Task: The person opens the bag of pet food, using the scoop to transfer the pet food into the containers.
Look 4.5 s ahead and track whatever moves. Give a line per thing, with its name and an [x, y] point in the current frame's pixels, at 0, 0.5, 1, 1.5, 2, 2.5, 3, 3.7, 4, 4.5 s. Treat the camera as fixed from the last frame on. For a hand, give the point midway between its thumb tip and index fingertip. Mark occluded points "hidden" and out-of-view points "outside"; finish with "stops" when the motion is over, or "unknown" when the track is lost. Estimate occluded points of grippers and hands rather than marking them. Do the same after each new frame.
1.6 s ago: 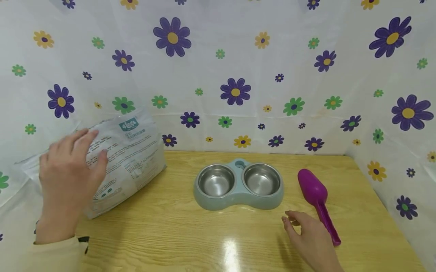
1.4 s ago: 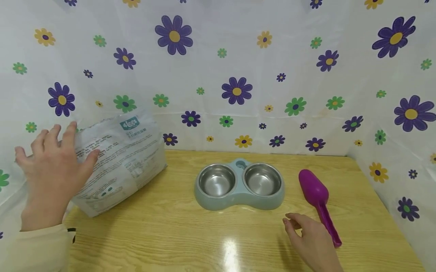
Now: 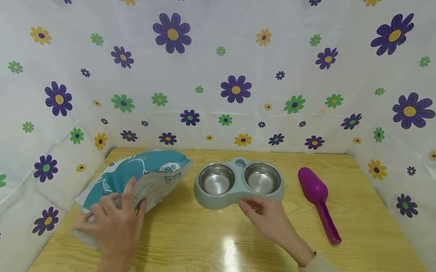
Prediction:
left hand: [135, 184] [142, 185] [147, 185] [157, 203] [161, 210] [162, 210] [163, 210] [161, 208] [160, 207] [153, 203]
right hand: [230, 198] [184, 166] [175, 165] [179, 179] [175, 185] [176, 190] [177, 191] [176, 197] [175, 193] [180, 198]

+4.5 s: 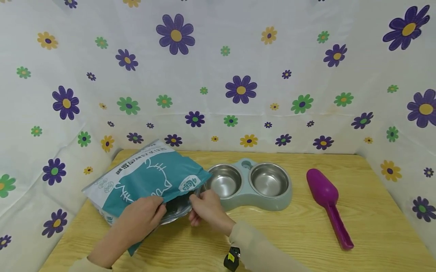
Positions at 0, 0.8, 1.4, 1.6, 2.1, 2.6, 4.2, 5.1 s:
left hand: [159, 206] [154, 200] [157, 198] [162, 199] [149, 184] [143, 187] [149, 189] [145, 183]
right hand: [185, 200] [193, 195] [196, 191] [198, 188] [195, 189] [193, 184] [201, 200] [327, 219]

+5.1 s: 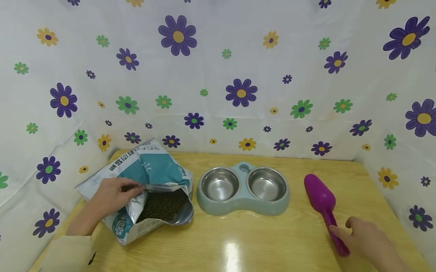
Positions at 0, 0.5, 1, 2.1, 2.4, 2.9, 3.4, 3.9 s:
magenta plastic scoop: [324, 207] [325, 207] [334, 199] [292, 205] [257, 215] [212, 218] [198, 215] [192, 212]
right hand: [324, 224] [316, 227] [326, 217] [290, 221] [263, 230] [223, 228] [204, 224] [193, 222]

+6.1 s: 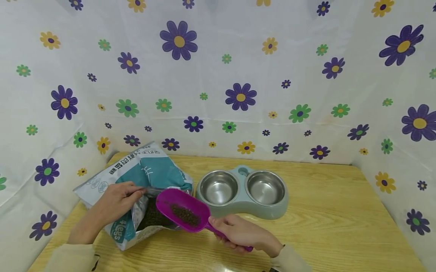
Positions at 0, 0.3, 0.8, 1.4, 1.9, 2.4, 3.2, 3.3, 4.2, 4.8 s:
magenta plastic scoop: [192, 215] [200, 212] [227, 197] [243, 188] [242, 186] [241, 184] [239, 181] [239, 180] [233, 184] [210, 209]
right hand: [210, 224] [217, 222] [239, 209] [253, 195] [250, 191] [246, 191] [240, 191] [240, 191] [238, 193] [221, 212]

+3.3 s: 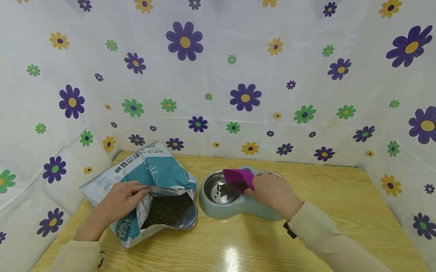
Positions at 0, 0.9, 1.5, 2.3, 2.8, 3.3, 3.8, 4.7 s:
magenta plastic scoop: [243, 181] [237, 184] [214, 209] [199, 216] [189, 215] [188, 215] [192, 217] [196, 219]
right hand: [244, 192] [242, 194] [225, 212] [205, 218] [195, 218] [198, 219] [206, 221] [214, 225]

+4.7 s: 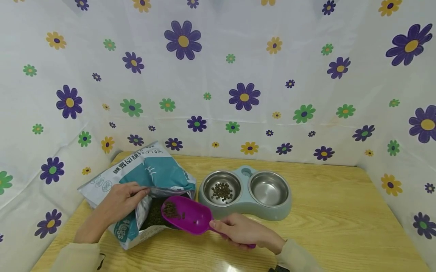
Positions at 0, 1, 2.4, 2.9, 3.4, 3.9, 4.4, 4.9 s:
magenta plastic scoop: [195, 219] [218, 205] [244, 183] [239, 181] [235, 184] [225, 196] [210, 210] [195, 217]
right hand: [213, 226] [234, 216] [247, 189] [242, 191] [239, 195] [241, 202] [226, 213] [205, 217]

